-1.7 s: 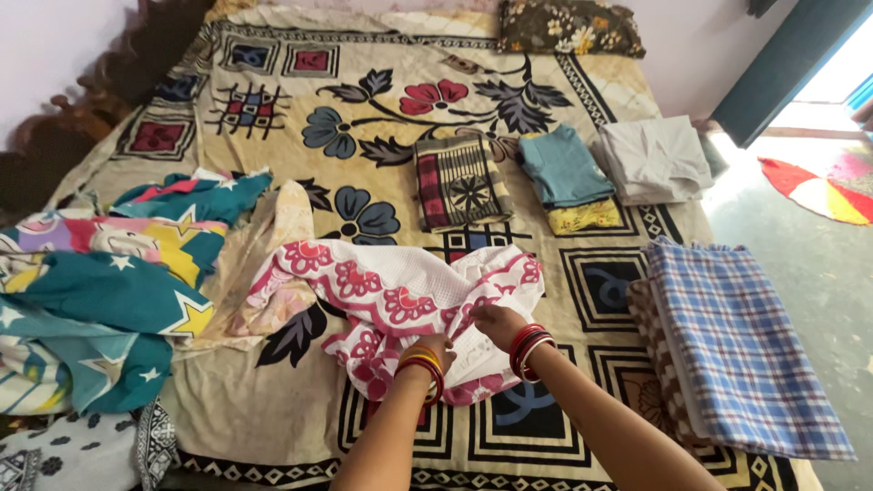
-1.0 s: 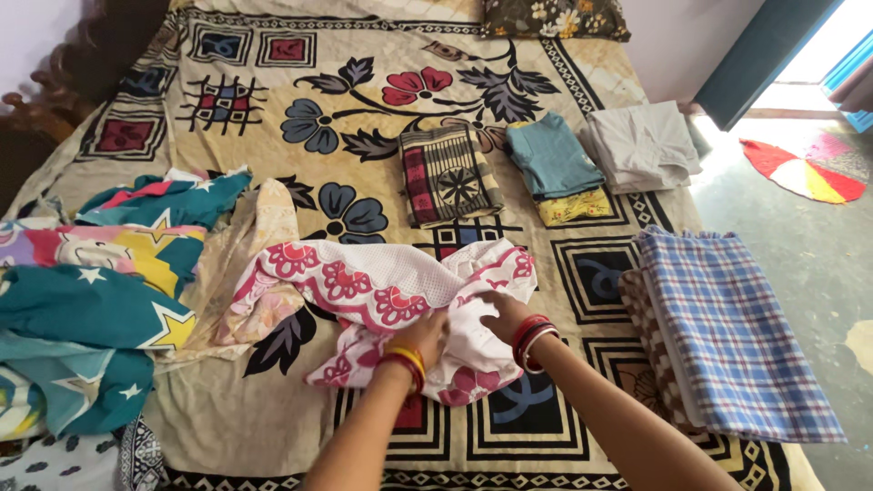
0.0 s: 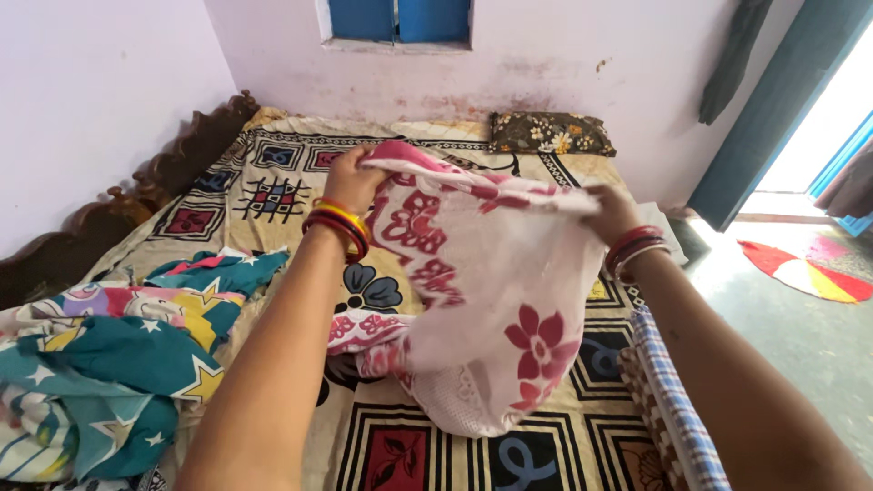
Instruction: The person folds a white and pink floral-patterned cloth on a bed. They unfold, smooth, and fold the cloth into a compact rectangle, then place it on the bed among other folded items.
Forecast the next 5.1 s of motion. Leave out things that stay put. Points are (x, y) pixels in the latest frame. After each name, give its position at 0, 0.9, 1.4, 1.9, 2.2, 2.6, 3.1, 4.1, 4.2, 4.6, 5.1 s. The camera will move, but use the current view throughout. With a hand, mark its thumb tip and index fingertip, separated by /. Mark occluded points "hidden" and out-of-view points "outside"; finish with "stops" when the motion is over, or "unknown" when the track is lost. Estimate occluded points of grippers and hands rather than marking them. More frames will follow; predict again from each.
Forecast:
white and pink floral cloth: (477, 286) (431, 319) (426, 297) (403, 281) (421, 255) (398, 257) (426, 281) (455, 270) (452, 275) (515, 315) (495, 289)
left hand: (392, 166)/(388, 157) (445, 174)/(442, 178) (420, 179)/(425, 166) (399, 112)/(399, 119) (328, 54)/(325, 66) (271, 87)/(266, 96) (320, 128)/(320, 129) (405, 99)/(391, 123) (399, 109)/(387, 129) (538, 209)/(521, 182) (492, 125)/(479, 143)
right hand: (580, 216)/(585, 186) (456, 211)/(450, 198) (454, 172)/(456, 170) (463, 209)/(478, 212) (547, 227)/(556, 230) (550, 249)/(563, 242) (565, 208)/(573, 203) (564, 243)/(569, 245) (561, 231)/(563, 234) (529, 184)/(529, 183) (537, 223)/(525, 219)

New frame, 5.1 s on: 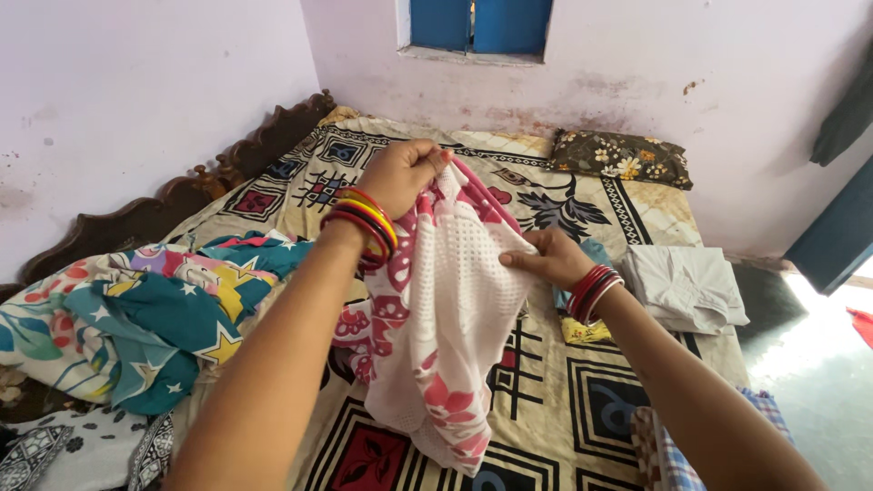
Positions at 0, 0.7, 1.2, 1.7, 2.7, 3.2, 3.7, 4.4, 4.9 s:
white and pink floral cloth: (443, 321) (449, 338) (454, 358) (479, 313) (438, 277) (394, 274) (406, 303) (389, 296) (405, 286)
left hand: (451, 158)/(443, 174) (494, 201)/(472, 218) (526, 199)/(502, 229) (505, 195)/(486, 225) (373, 107)/(353, 145) (294, 99)/(299, 135) (420, 152)/(433, 174) (403, 165)/(408, 181) (392, 137)/(410, 149)
right hand: (505, 260)/(500, 254) (514, 214)/(513, 214) (497, 261)/(501, 248) (635, 134)/(640, 134) (552, 183)/(548, 191) (497, 184)/(496, 191) (430, 177)/(440, 169) (455, 205)/(464, 196) (528, 211)/(532, 198)

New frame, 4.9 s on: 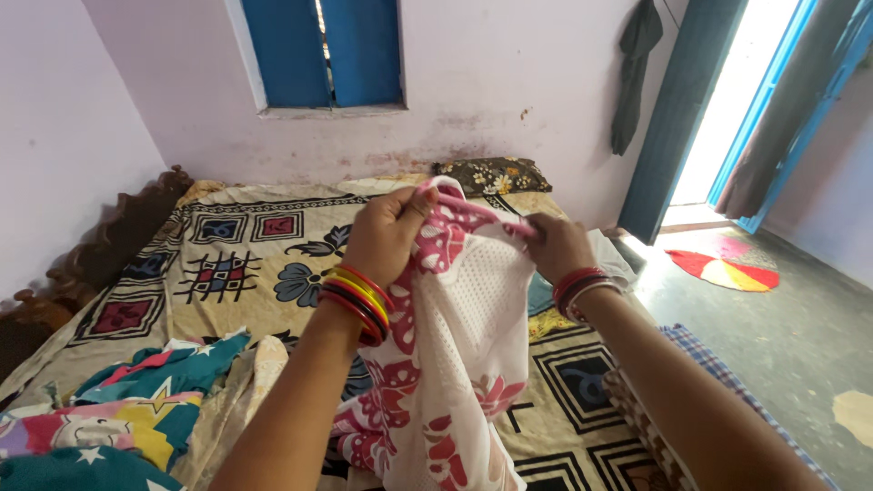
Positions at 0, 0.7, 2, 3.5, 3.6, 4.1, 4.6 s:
white and pink floral cloth: (450, 341) (416, 303) (441, 366) (435, 411) (435, 415) (446, 408) (440, 401)
left hand: (432, 193)/(437, 201) (257, 155)/(269, 173) (381, 258)/(345, 232) (406, 327)/(418, 325) (424, 323)/(438, 321) (427, 309)/(441, 313) (433, 302)/(439, 297)
right hand: (527, 234)/(524, 222) (565, 197)/(568, 194) (548, 273)/(559, 266) (496, 326)/(485, 318) (483, 331)/(473, 318) (491, 336)/(487, 306) (451, 315)/(459, 298)

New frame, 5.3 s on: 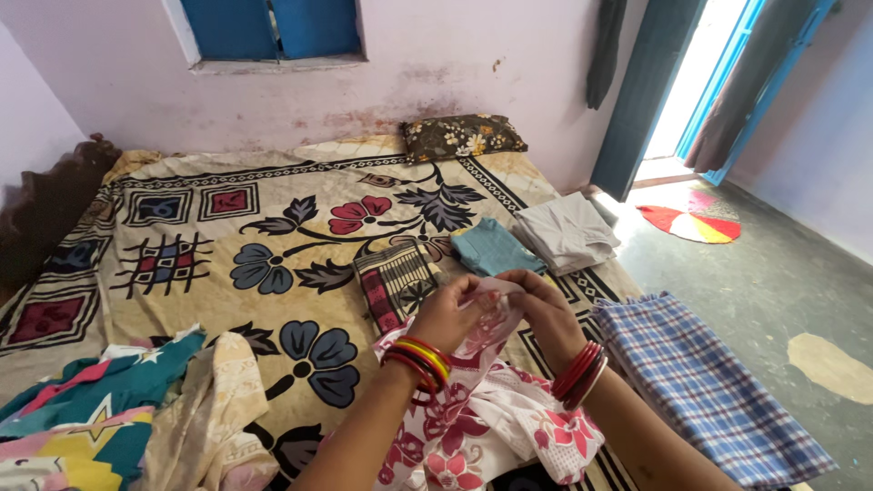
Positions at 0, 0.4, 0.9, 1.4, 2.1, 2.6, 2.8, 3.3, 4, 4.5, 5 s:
white and pink floral cloth: (477, 402) (515, 397) (564, 350) (626, 396) (641, 403) (651, 400) (642, 379) (578, 370) (578, 428) (579, 426) (572, 445)
left hand: (495, 298)/(491, 289) (547, 304)/(528, 298) (478, 295)/(466, 293) (638, 287)/(620, 278) (624, 297)/(602, 284) (615, 349)/(584, 317) (536, 350)/(506, 327) (477, 309)/(459, 291) (549, 331)/(534, 313) (521, 338)/(512, 317) (530, 332)/(519, 323)
right hand: (514, 297)/(500, 282) (550, 296)/(549, 289) (785, 205)/(773, 209) (644, 284)/(636, 282) (658, 284)/(649, 254) (714, 219)/(695, 206) (742, 162)/(734, 156) (676, 160)/(671, 156) (569, 292)/(567, 276) (557, 295)/(565, 276) (545, 307)/(547, 289)

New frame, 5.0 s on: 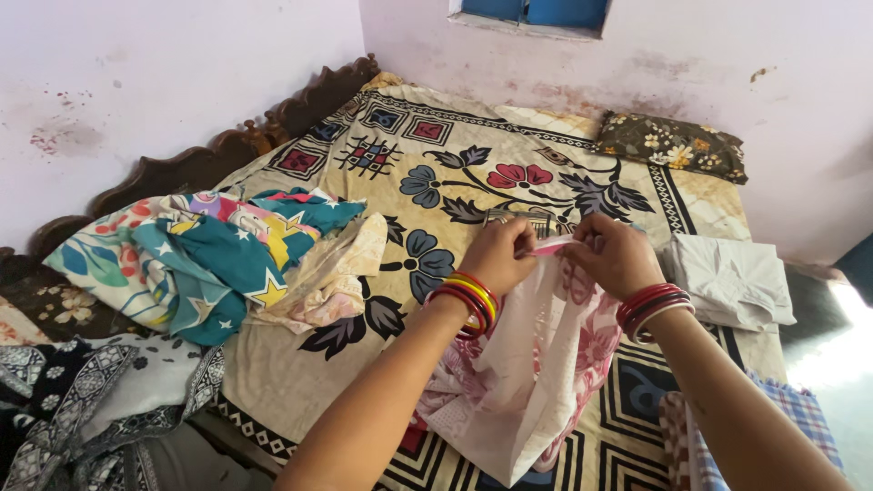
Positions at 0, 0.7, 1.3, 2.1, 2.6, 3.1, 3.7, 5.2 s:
white and pink floral cloth: (525, 357) (503, 333) (490, 331) (510, 260) (481, 264) (477, 248) (503, 248) (499, 259)
left hand: (538, 255)/(532, 244) (496, 199)/(493, 202) (528, 217)/(527, 219) (481, 166)/(487, 155) (525, 161)/(535, 154) (497, 155)/(486, 155) (448, 168)/(453, 169) (419, 241)/(439, 203)
right hand: (566, 250)/(580, 241) (596, 218)/(595, 214) (556, 238)/(568, 216) (709, 136)/(695, 145) (535, 182)/(567, 166) (547, 157)/(560, 167) (678, 113)/(661, 127) (685, 100)/(662, 110)

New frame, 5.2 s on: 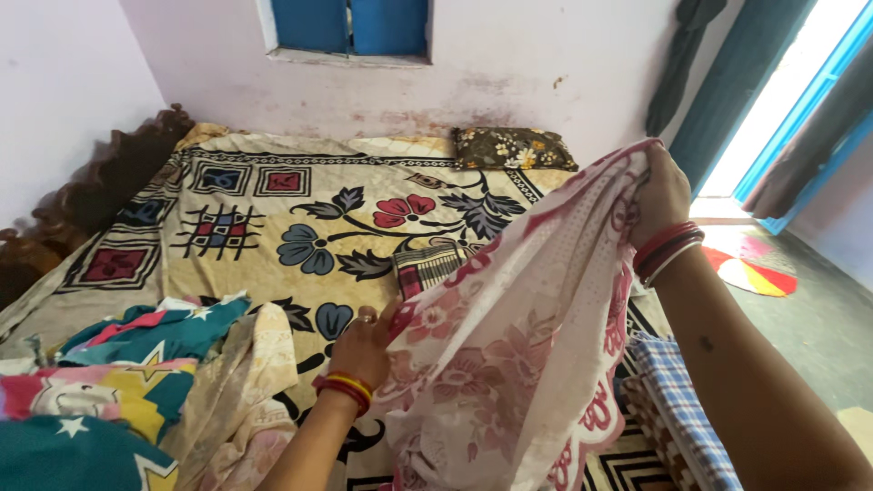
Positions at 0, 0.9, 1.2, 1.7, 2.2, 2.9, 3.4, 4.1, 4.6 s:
white and pink floral cloth: (511, 348) (480, 421) (490, 428) (498, 437) (502, 441) (499, 437) (534, 390) (540, 296) (506, 229)
left hand: (383, 347)/(396, 295) (427, 397)/(429, 406) (467, 374)/(469, 360) (501, 360)/(498, 340) (517, 367)/(514, 338) (504, 350)/(509, 340) (540, 310)/(531, 302) (458, 201)/(458, 197) (458, 56)/(476, 38)
right hand: (657, 142)/(638, 155) (557, 334)/(561, 328) (548, 347)/(546, 310) (527, 358)/(521, 336) (525, 358)/(517, 338) (524, 365)/(518, 354) (580, 277)/(569, 272) (677, 150)/(674, 141) (731, 40)/(726, 27)

